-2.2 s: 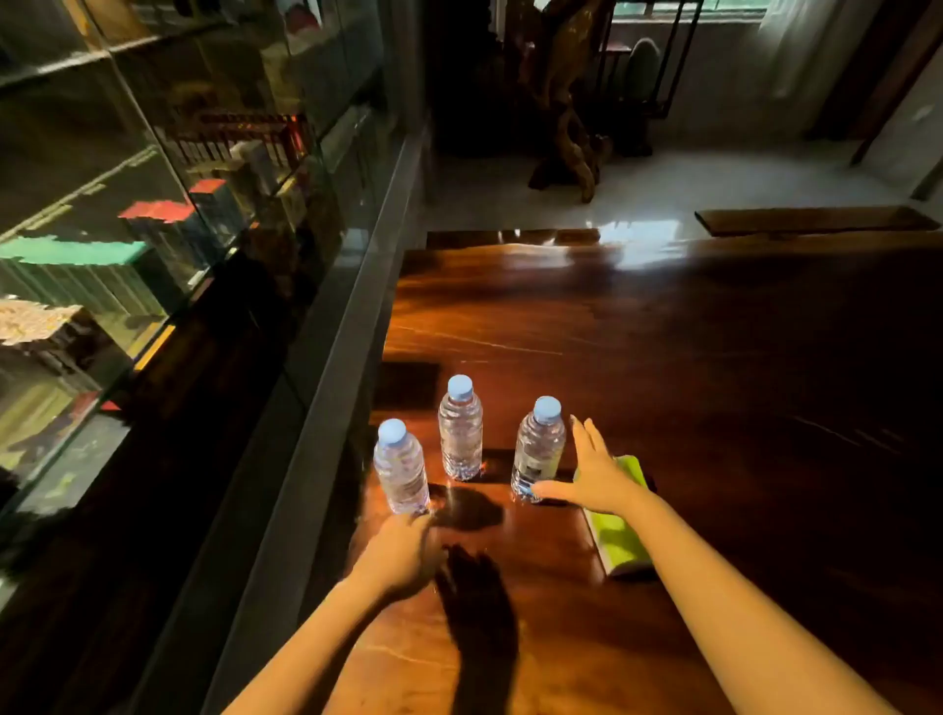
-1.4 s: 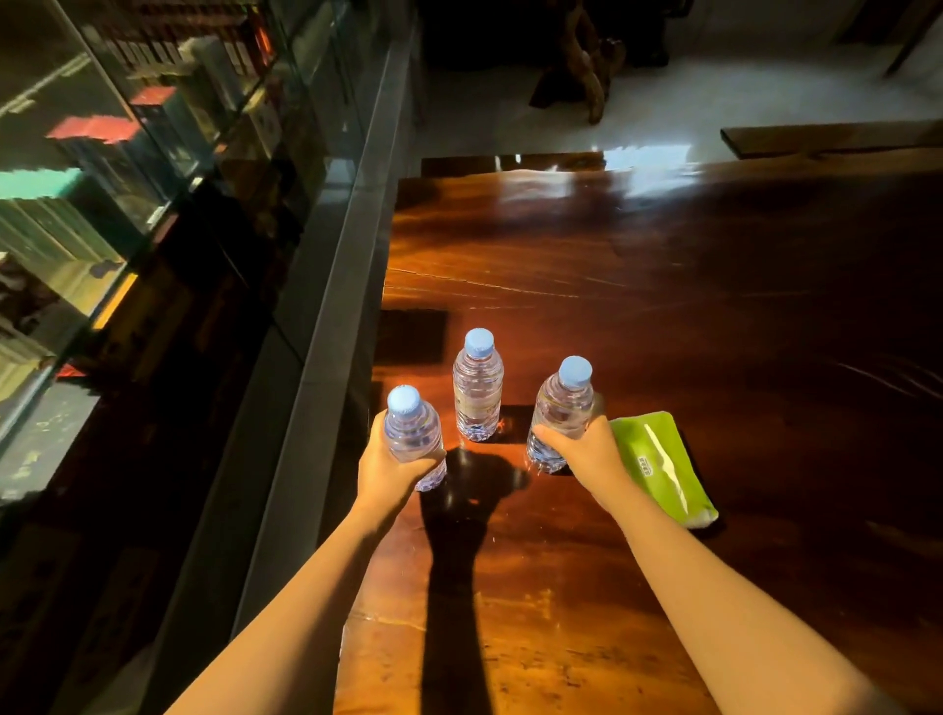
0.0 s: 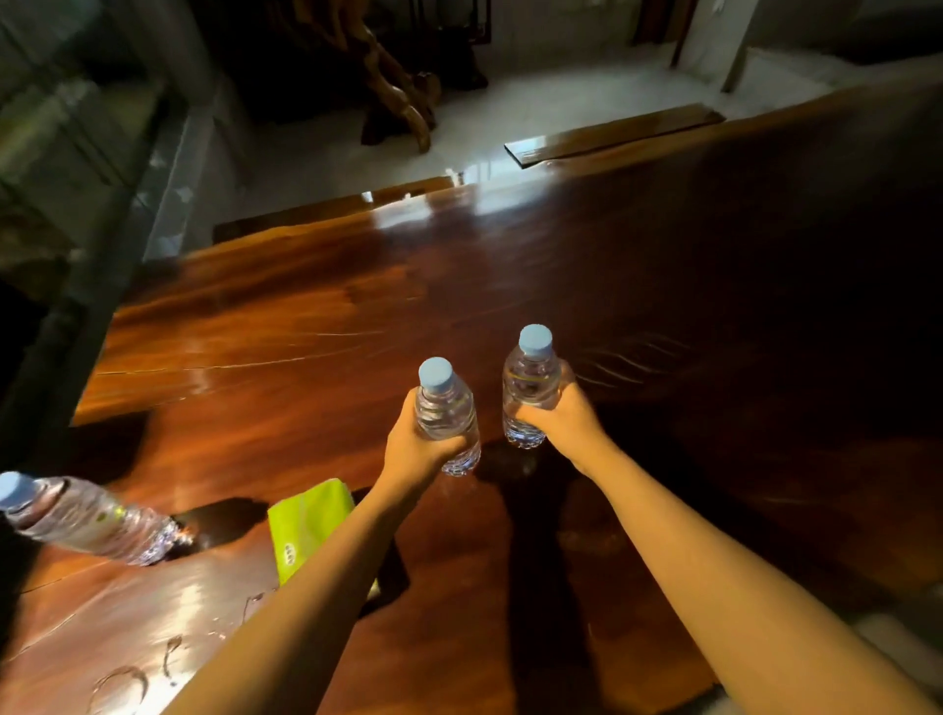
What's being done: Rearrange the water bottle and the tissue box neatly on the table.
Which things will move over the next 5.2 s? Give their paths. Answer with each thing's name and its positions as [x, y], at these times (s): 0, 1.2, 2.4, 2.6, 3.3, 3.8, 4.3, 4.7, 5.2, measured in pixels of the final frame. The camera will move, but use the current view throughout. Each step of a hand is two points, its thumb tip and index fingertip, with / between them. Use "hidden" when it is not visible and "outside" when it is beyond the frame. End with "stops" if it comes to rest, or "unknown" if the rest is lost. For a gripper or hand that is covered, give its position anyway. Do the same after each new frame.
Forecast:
clear water bottle with blue cap: [446, 416] [464, 379] stops
clear water bottle with blue cap: [91, 520] [91, 520] [106, 508] [113, 504] [300, 461] [467, 445] [486, 450] stops
clear water bottle with blue cap: [530, 386] [535, 364] stops
green tissue pack: [317, 537] [317, 537] [293, 559] [289, 558] [375, 488] [564, 462] [586, 456] stops
left hand: [477, 439]/[450, 396] [425, 439]/[403, 427] [126, 528]/[78, 494] [130, 523]/[78, 488] [308, 494]/[270, 438] [495, 469]/[461, 414] [522, 468]/[488, 415] [449, 461]/[430, 402] [209, 408]/[158, 358]
right hand: [504, 412]/[533, 366] [481, 431]/[532, 415] [278, 565]/[328, 480] [290, 554]/[326, 475] [382, 487]/[407, 403] [534, 468]/[569, 397] [541, 468]/[580, 405] [560, 401]/[580, 383] [274, 369]/[331, 288]

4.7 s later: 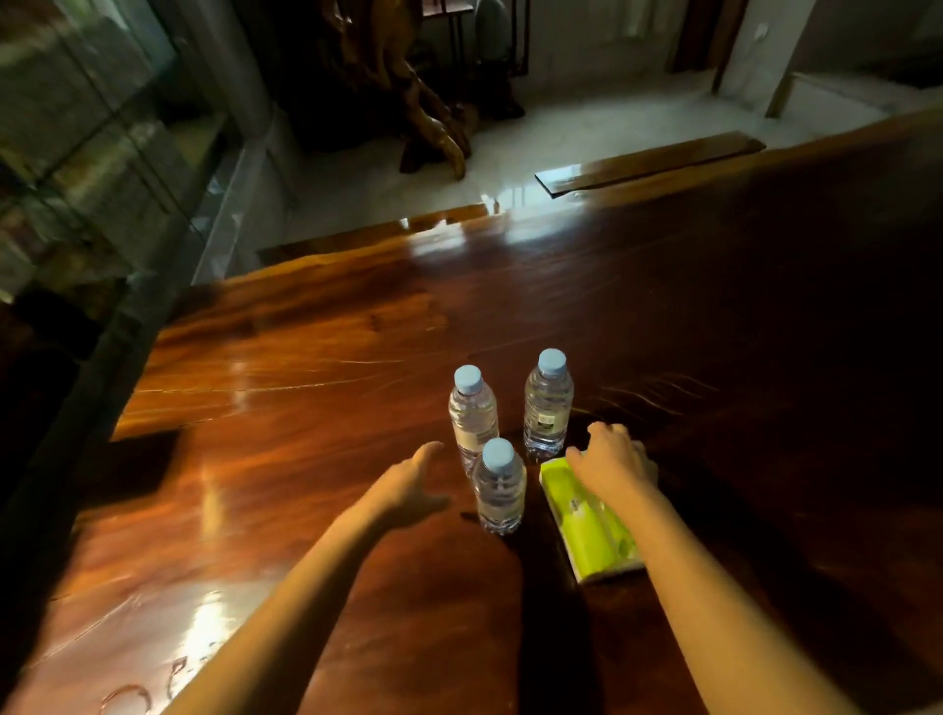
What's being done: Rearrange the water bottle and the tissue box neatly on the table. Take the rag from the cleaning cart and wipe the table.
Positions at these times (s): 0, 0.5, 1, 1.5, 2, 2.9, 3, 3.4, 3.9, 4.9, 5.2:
left hand: [453, 501]/[438, 438] [218, 441]/[178, 390] outside unknown
right hand: [570, 445]/[593, 426] [280, 407]/[341, 328] outside unknown

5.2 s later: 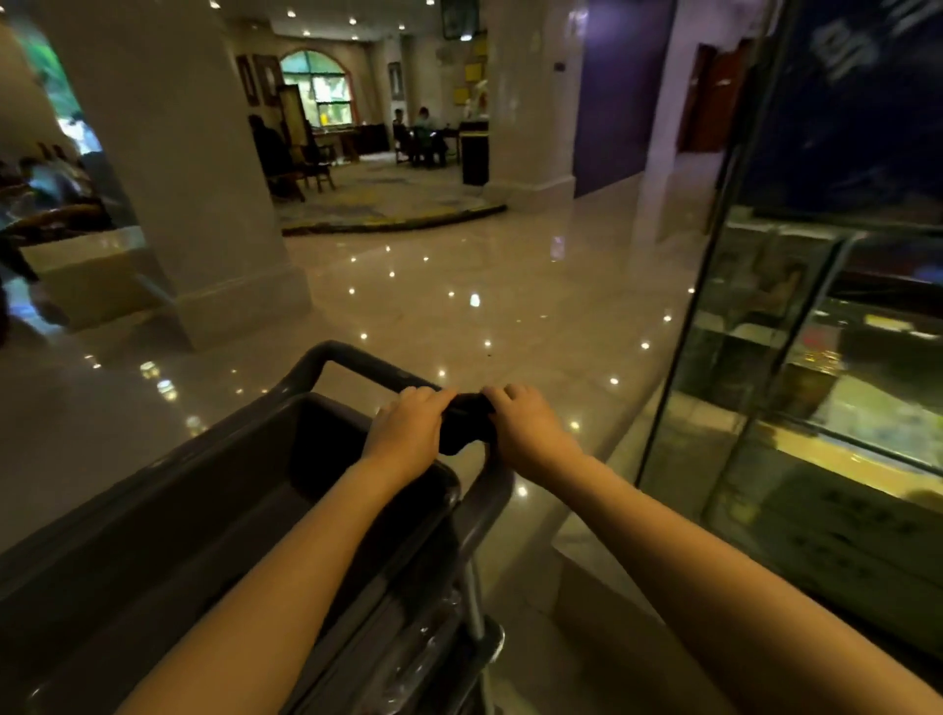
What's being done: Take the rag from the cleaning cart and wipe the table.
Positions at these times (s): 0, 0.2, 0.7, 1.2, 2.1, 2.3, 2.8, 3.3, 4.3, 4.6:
folded gray rag: [466, 420] [573, 419] outside outside hidden outside outside outside hidden outside
left hand: [439, 411]/[455, 381] [552, 401]/[571, 375] outside outside unknown
right hand: [489, 423]/[482, 389] [598, 425]/[592, 382] outside outside unknown

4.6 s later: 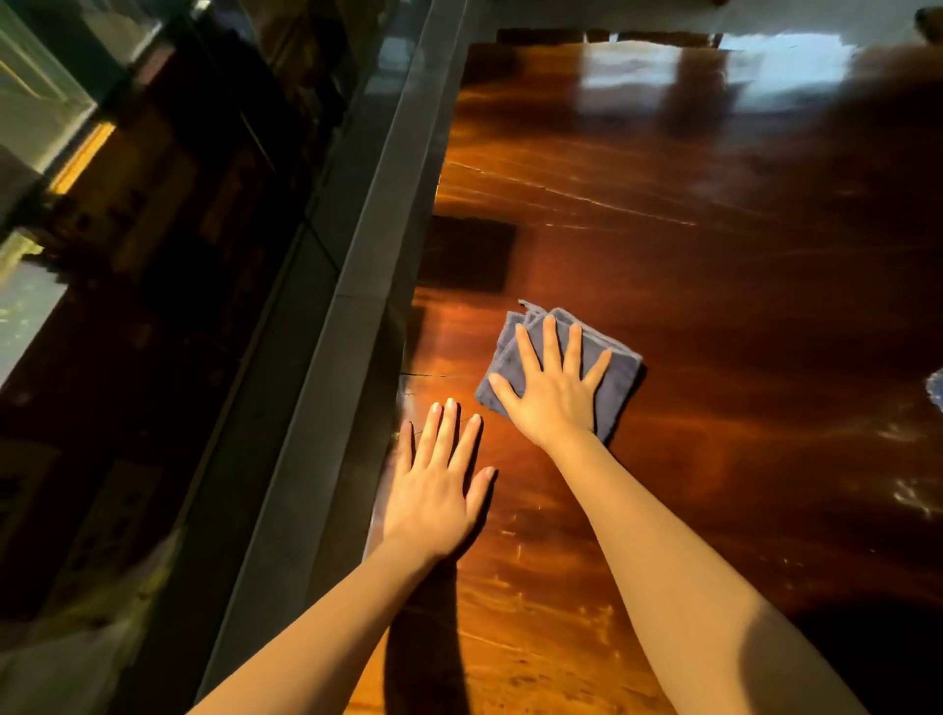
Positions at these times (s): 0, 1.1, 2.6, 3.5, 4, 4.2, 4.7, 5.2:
folded gray rag: [560, 374] [527, 345] [560, 464] [567, 552] [621, 589] [624, 592] [633, 617] [618, 600]
left hand: [492, 463]/[473, 411] [489, 466]/[476, 414] [465, 569]/[436, 504] [536, 676]/[462, 612] [538, 675]/[463, 606] [535, 675]/[463, 604] [580, 601]/[541, 537] [938, 500]/[921, 407]
right hand: [495, 371]/[524, 322] [470, 360]/[493, 314] [495, 463]/[547, 424] [529, 627]/[543, 552] [602, 686]/[617, 601] [600, 688]/[615, 602] [646, 658]/[666, 577] outside

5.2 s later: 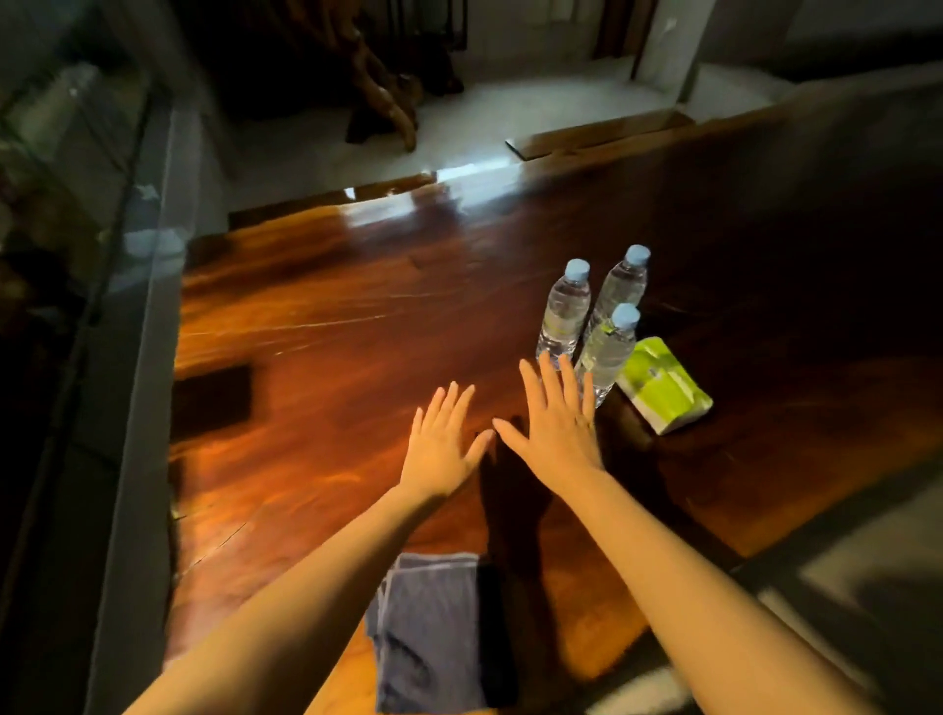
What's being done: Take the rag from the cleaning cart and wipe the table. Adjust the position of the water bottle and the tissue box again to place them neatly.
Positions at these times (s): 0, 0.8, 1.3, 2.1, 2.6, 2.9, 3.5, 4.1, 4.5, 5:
clear water bottle with blue cap: [564, 313] [558, 320] [542, 333] [231, 470] [188, 483] [185, 482] [194, 486] stops
clear water bottle with blue cap: [606, 355] [591, 371] [588, 367] [319, 442] [280, 453] stops
clear water bottle with blue cap: [619, 290] [619, 290] [619, 290] [619, 290] [619, 290] [619, 290] [619, 290] [619, 290] [608, 305] [576, 321]
green tissue pack: [663, 385] [663, 385] [663, 385] [663, 385] [663, 385] [663, 385] [663, 385] [663, 385] [646, 392] [625, 389]
left hand: [488, 427]/[468, 383] [592, 317]/[553, 274] [566, 334]/[545, 296] [255, 470]/[218, 432] [212, 480]/[172, 444] [218, 489]/[158, 433] [423, 431]/[403, 402] [640, 339]/[605, 271] [649, 311]/[617, 263] [608, 318]/[581, 279]
right hand: [496, 414]/[529, 355] [577, 356]/[598, 317] [572, 352]/[597, 321] [276, 450]/[288, 408] [230, 465]/[247, 415] [222, 468]/[249, 410] [446, 421]/[471, 384] [623, 388]/[665, 340] [641, 388]/[652, 348] [609, 392]/[627, 343]

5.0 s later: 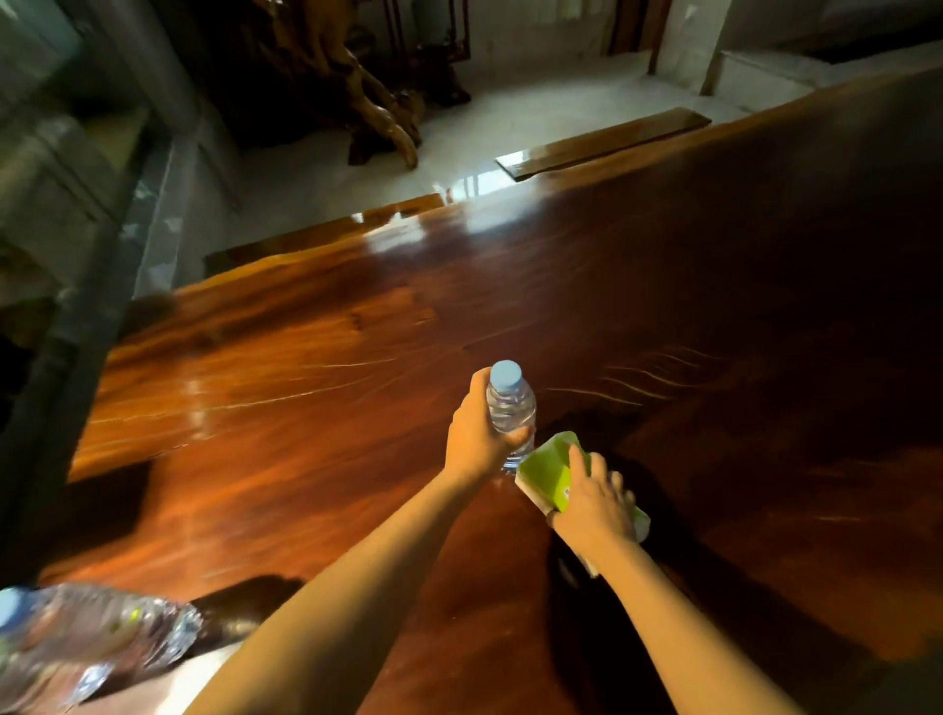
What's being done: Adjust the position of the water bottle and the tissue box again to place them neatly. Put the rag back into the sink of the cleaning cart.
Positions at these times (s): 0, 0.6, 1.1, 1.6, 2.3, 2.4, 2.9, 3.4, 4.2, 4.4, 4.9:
clear water bottle with blue cap: [510, 416] [245, 550] [228, 568] [221, 571] [215, 576] [215, 576] [215, 576] [215, 576] [215, 576] hidden hidden
green tissue pack: [576, 498] [367, 541] [369, 536] [376, 535] [378, 539] [378, 539] [378, 539] [378, 539] [378, 539] hidden hidden
left hand: [534, 428]/[502, 374] [251, 569]/[199, 514] [234, 586]/[187, 540] [232, 587]/[183, 534] outside outside outside outside outside outside unknown
right hand: [549, 511]/[576, 441] [345, 590]/[327, 499] [352, 581]/[318, 506] [362, 574]/[317, 511] outside/[270, 695] outside outside outside outside outside unknown

